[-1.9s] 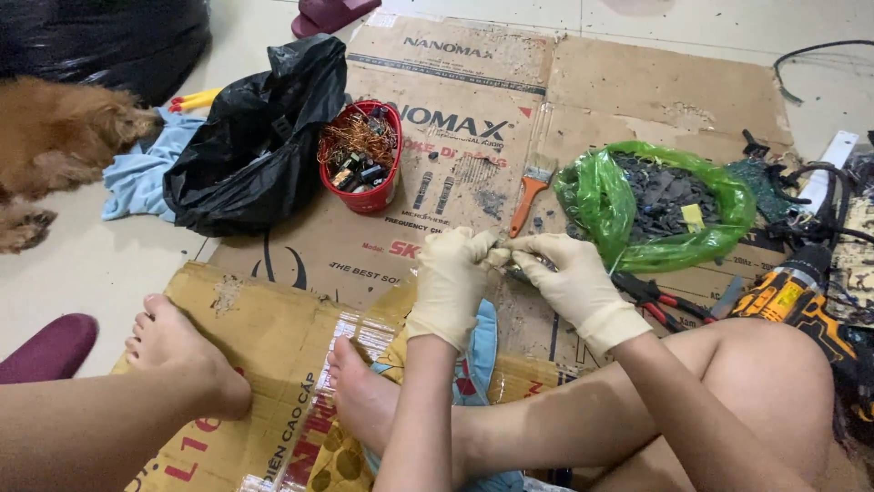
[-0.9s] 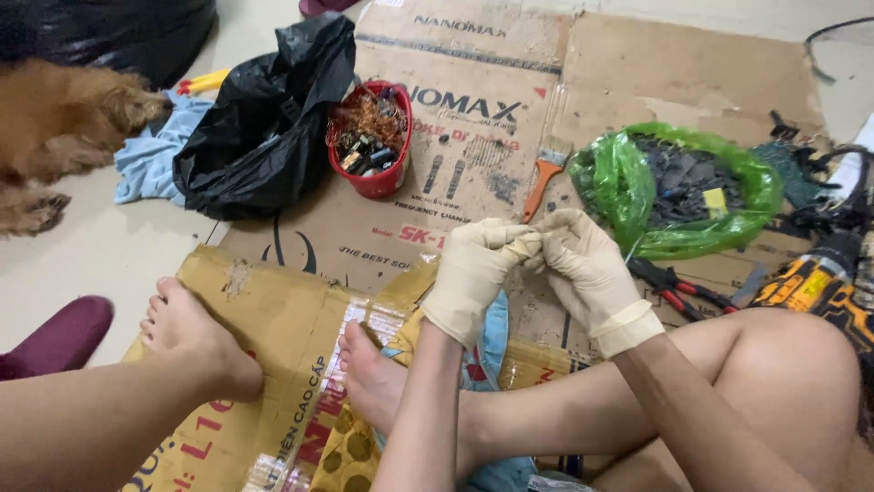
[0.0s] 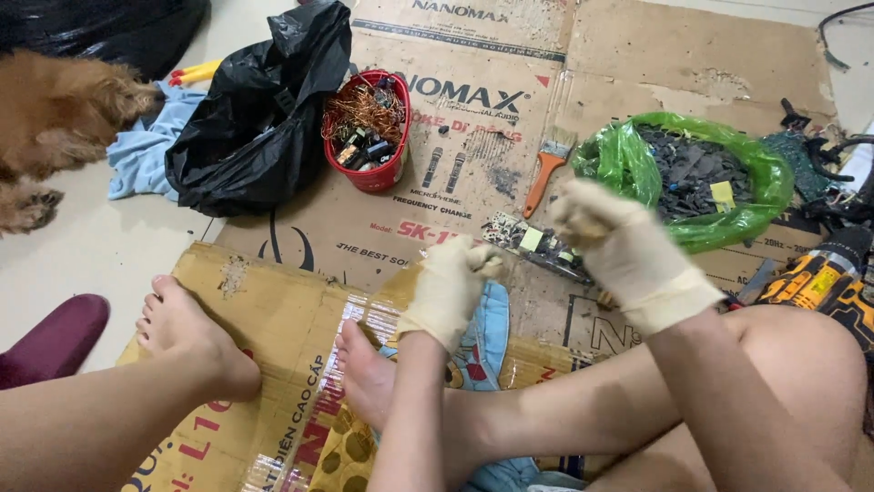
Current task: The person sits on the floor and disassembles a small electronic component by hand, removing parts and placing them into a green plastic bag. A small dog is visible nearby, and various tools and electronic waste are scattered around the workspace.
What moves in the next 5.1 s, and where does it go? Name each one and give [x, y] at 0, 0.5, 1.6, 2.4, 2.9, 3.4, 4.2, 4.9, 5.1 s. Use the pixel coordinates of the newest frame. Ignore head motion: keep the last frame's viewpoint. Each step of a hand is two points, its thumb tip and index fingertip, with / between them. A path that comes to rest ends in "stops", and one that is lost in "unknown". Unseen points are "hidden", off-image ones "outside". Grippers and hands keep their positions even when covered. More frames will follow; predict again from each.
small wire-wound coil component: [494, 256] [460, 253] [456, 262] [507, 244] [503, 244] [524, 251] [536, 261] [527, 252] [528, 257]
left hand: [501, 268]/[496, 264] [451, 263]/[456, 267] [470, 266]/[456, 277] [521, 248]/[494, 265] [518, 247]/[504, 272] [525, 249]/[519, 248] [532, 275]/[530, 267] [534, 266]/[536, 251] [531, 274]/[537, 253]
right hand: [569, 176]/[567, 206] [751, 161]/[745, 191] [759, 162]/[727, 150] [549, 223]/[592, 161] [515, 242]/[506, 239] [528, 271]/[520, 262] [540, 253]/[537, 258] [549, 250]/[529, 249] [540, 257]/[536, 266]

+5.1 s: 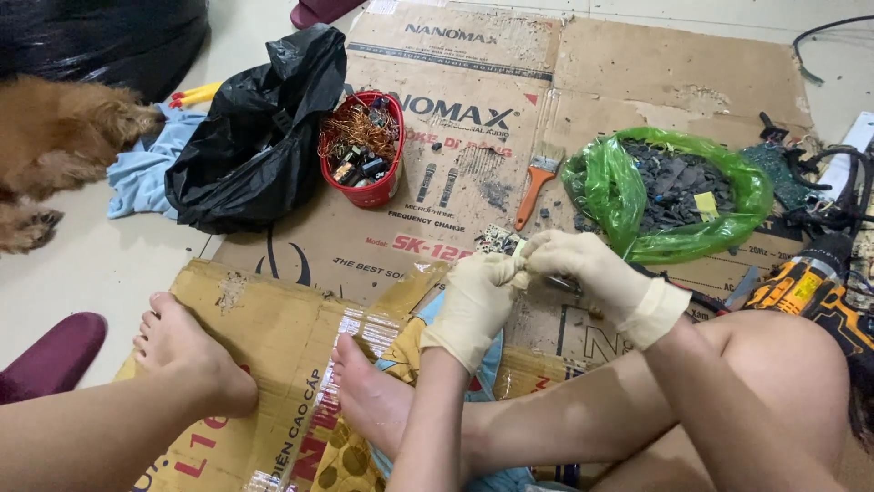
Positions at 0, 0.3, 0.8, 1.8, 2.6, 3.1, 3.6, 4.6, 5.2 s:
small wire-wound coil component: [519, 265] [526, 261] [522, 253] [472, 265] [431, 266] [426, 267] [481, 252] [517, 250] [515, 252]
left hand: [522, 282]/[527, 261] [525, 279]/[532, 260] [529, 267]/[525, 258] [475, 273]/[474, 272] [424, 270]/[426, 267] [419, 271]/[421, 268] [464, 260]/[466, 261] [519, 256]/[516, 251] [509, 268]/[512, 273]
right hand: [530, 265]/[526, 274] [537, 283]/[542, 276] [578, 197]/[547, 232] [592, 221]/[593, 232] [659, 207]/[651, 209] [677, 193]/[655, 203] [493, 247]/[478, 235] [513, 263]/[512, 262] [519, 255]/[522, 249]

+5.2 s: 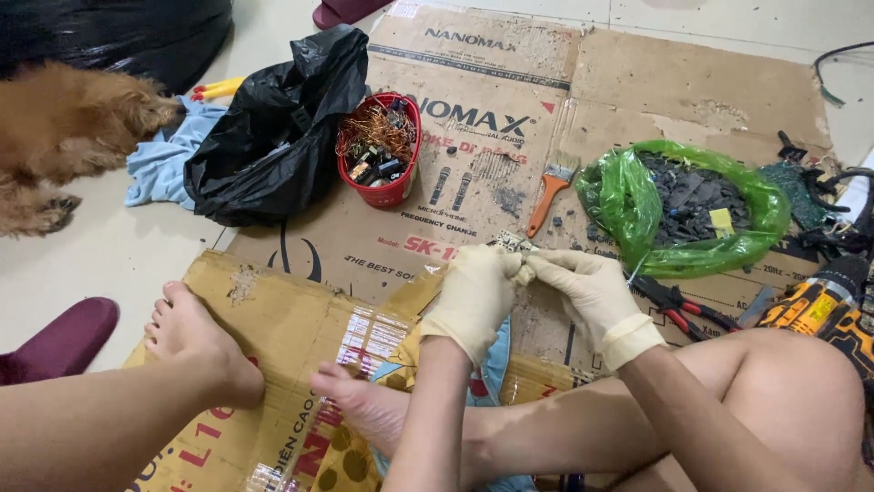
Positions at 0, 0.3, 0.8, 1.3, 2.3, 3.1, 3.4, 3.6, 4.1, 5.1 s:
small wire-wound coil component: [526, 258] [530, 269] [484, 275] [487, 275] [456, 264] [524, 254] [526, 254] [532, 257] [516, 270] [454, 271]
left hand: [519, 274]/[522, 280] [524, 284]/[529, 282] [467, 290]/[487, 292] [480, 278]/[493, 281] [477, 258]/[475, 259] [526, 262]/[520, 251] [529, 263]/[524, 253] [537, 262]/[536, 254] [503, 286]/[517, 296] [446, 281]/[452, 279]
right hand: [530, 261]/[533, 256] [541, 263]/[537, 264] [657, 184]/[657, 187] [752, 205]/[679, 248] [591, 217]/[593, 212] [517, 283]/[523, 275] [513, 262]/[516, 262] [533, 260]/[531, 257] [517, 264]/[523, 263] [714, 207]/[706, 225]

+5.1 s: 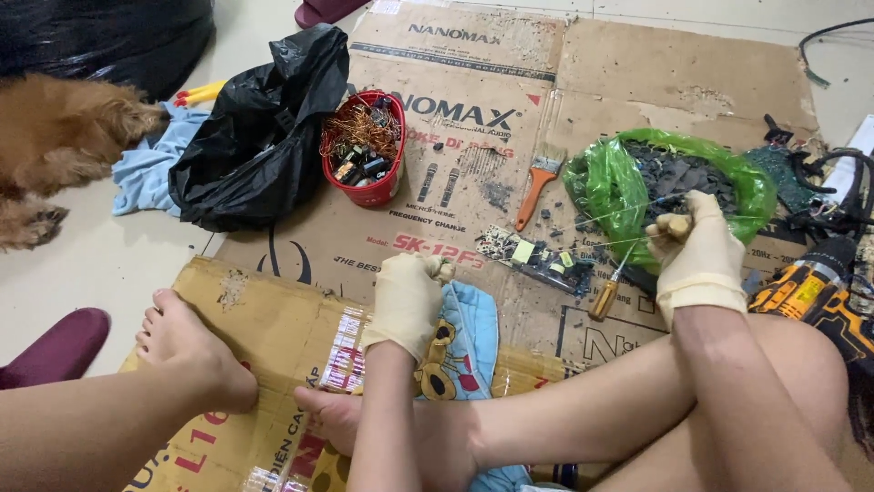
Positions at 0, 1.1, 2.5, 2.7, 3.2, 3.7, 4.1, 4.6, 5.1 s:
small wire-wound coil component: [445, 265] [499, 249] [546, 269] [547, 282] [554, 263] [551, 262] [547, 261] [548, 258] [527, 255]
left hand: [437, 275]/[443, 274] [477, 261]/[480, 265] [551, 289]/[549, 275] [543, 292]/[546, 288] [562, 279]/[563, 256] [558, 282]/[560, 258] [548, 284]/[553, 269] [548, 275]/[551, 265] [536, 268]/[533, 261]
right hand: [700, 195]/[692, 212] [507, 253]/[495, 230] [557, 266]/[555, 253] [554, 281]/[557, 273] [561, 257]/[564, 256] [555, 238]/[538, 256] [558, 278]/[566, 264] [614, 222]/[609, 215] [590, 196]/[603, 228]

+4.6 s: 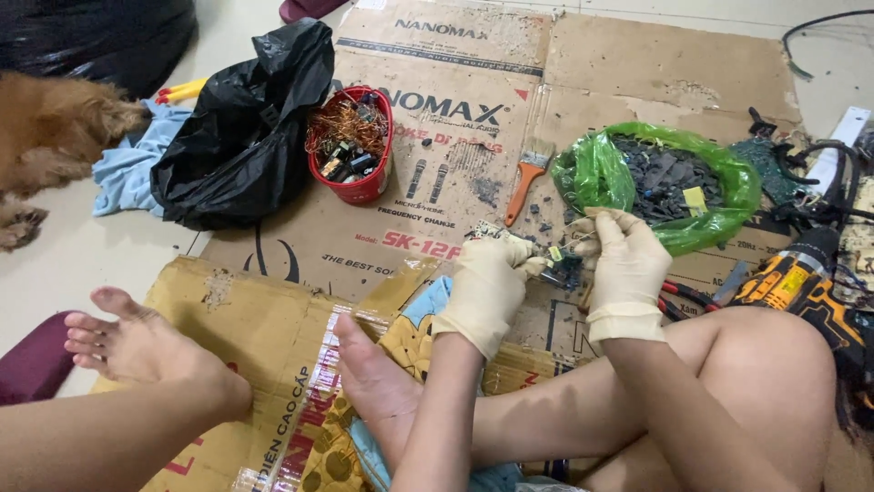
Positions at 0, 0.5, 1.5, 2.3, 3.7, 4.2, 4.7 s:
small wire-wound coil component: [538, 253] [517, 251] [434, 256] [524, 245] [514, 274] [510, 270] [526, 272]
left hand: [538, 270]/[541, 261] [527, 264]/[523, 257] [427, 267]/[433, 256] [529, 251]/[524, 238] [517, 297]/[517, 282] [512, 283]/[514, 270] [527, 286]/[529, 278]
right hand: [603, 216]/[598, 211] [579, 191]/[592, 223] [619, 225]/[610, 224] [515, 268]/[519, 258] [517, 274]/[522, 281] [509, 293]/[520, 283] [541, 255]/[538, 274]

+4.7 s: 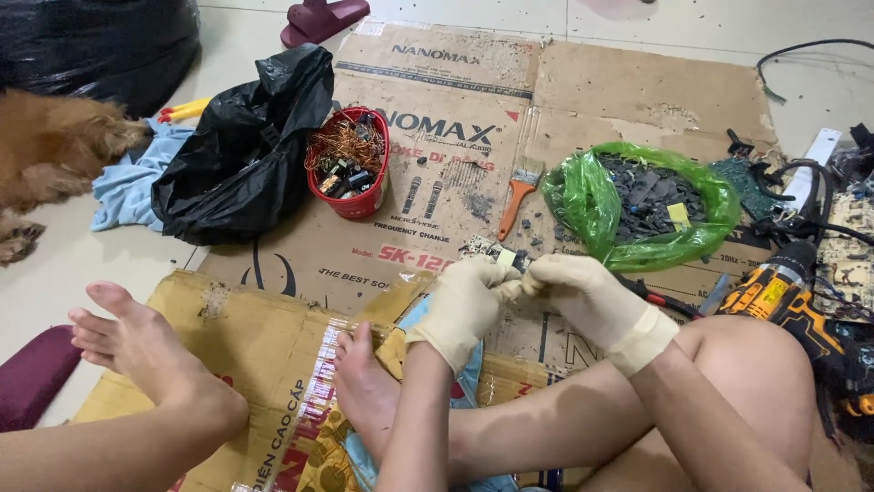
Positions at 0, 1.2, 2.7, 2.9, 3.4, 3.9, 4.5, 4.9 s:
small wire-wound coil component: [516, 277] [441, 274] [484, 263] [479, 265] [486, 263] [495, 268] [518, 282] [505, 282]
left hand: [518, 292]/[519, 284] [441, 283]/[449, 269] [496, 278]/[491, 266] [495, 277]/[481, 269] [504, 272]/[497, 256] [509, 281]/[502, 272] [524, 299]/[518, 285] [510, 291]/[512, 280]
right hand: [530, 260]/[528, 279] [633, 248]/[626, 262] [515, 265]/[508, 236] [497, 277]/[492, 261] [493, 269]/[494, 268] [533, 273]/[553, 261] [530, 286]/[533, 280] [535, 263]/[523, 262]

